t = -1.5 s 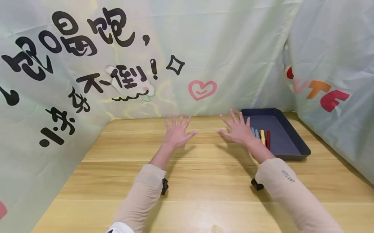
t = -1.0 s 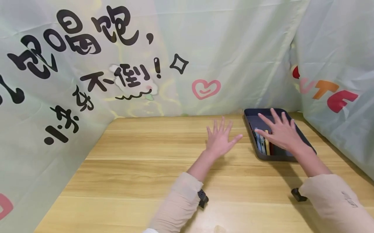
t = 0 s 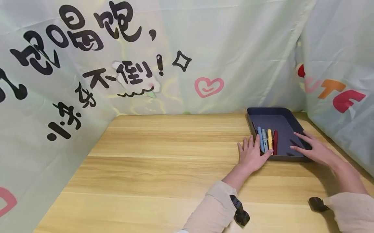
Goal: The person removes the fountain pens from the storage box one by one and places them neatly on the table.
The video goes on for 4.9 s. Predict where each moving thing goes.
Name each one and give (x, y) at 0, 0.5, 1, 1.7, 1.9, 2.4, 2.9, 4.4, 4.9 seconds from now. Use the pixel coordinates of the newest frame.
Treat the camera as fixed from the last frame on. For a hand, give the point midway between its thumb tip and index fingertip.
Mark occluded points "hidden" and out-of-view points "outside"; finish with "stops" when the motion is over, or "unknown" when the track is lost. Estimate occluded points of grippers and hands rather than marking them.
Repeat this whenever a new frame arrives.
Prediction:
dark blue storage tray: (279, 134) (279, 134) (276, 134) (269, 135) (267, 135) (259, 136) (255, 137) (234, 140) (227, 140)
dark red fountain pen: (276, 142) (276, 143) (273, 143) (266, 144) (264, 145) (257, 146) (253, 146) (231, 150) (225, 150)
yellow fountain pen: (270, 142) (270, 142) (267, 143) (260, 144) (259, 144) (252, 145) (247, 145) (226, 149) (220, 150)
left hand: (269, 142) (268, 142) (264, 142) (257, 144) (255, 143) (250, 141) (247, 140) unknown
right hand: (298, 139) (303, 139) (301, 140) (293, 141) (291, 142) (285, 143) (280, 144) (256, 148) (250, 150)

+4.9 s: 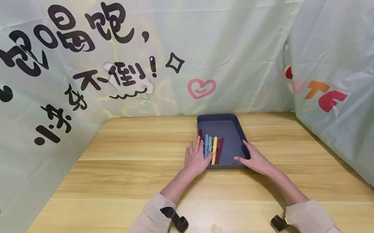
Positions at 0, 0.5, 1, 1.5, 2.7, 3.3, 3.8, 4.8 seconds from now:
dark blue storage tray: (221, 140) (215, 141) (209, 142) (204, 142) (195, 144) (191, 145) stops
dark red fountain pen: (219, 150) (213, 151) (207, 152) (202, 153) (192, 154) (188, 155) (185, 156) (185, 156)
yellow fountain pen: (214, 150) (208, 151) (203, 152) (197, 152) (186, 154) (183, 155) (180, 156) (180, 156)
right hand: (243, 149) (237, 150) (232, 150) (226, 150) (214, 152) (210, 153) unknown

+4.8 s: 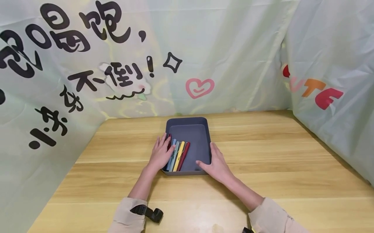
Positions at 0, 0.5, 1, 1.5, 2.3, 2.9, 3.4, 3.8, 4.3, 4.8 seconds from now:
dark red fountain pen: (184, 156) (184, 156) (184, 156) (188, 156) (193, 155) (191, 155) (191, 155) (193, 153) (201, 147) (207, 144)
right hand: (208, 152) (194, 151) (186, 157) (187, 158) (193, 158) (191, 157) (191, 157) (194, 154) (202, 148) (209, 144)

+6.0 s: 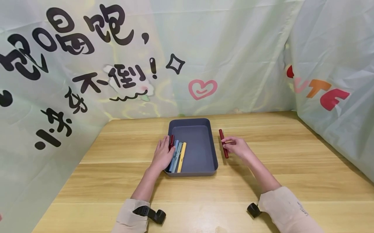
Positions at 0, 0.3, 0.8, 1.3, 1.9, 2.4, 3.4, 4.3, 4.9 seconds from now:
right hand: (227, 144) (227, 145) (226, 146) (225, 148) (225, 148) (225, 148) (225, 148) (221, 144) (206, 147)

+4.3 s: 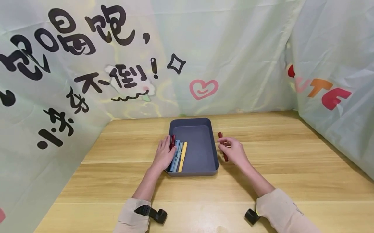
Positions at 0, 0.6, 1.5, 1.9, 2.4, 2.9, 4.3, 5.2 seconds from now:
yellow fountain pen: (183, 157) (183, 157) (183, 157) (183, 157) (187, 156) (190, 155) (191, 154) (192, 153)
right hand: (222, 144) (206, 147) (185, 156) (184, 160) (187, 160) (190, 161) (192, 157) (193, 157)

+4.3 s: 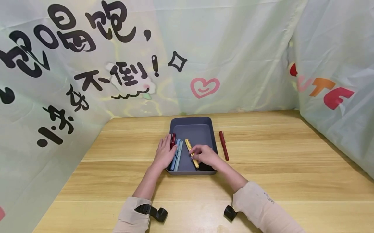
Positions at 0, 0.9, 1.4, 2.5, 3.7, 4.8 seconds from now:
yellow fountain pen: (192, 153) (193, 152) (195, 150) (216, 142) (228, 141) (233, 144)
right hand: (193, 156) (194, 156) (197, 154) (217, 145) (230, 144) (235, 146)

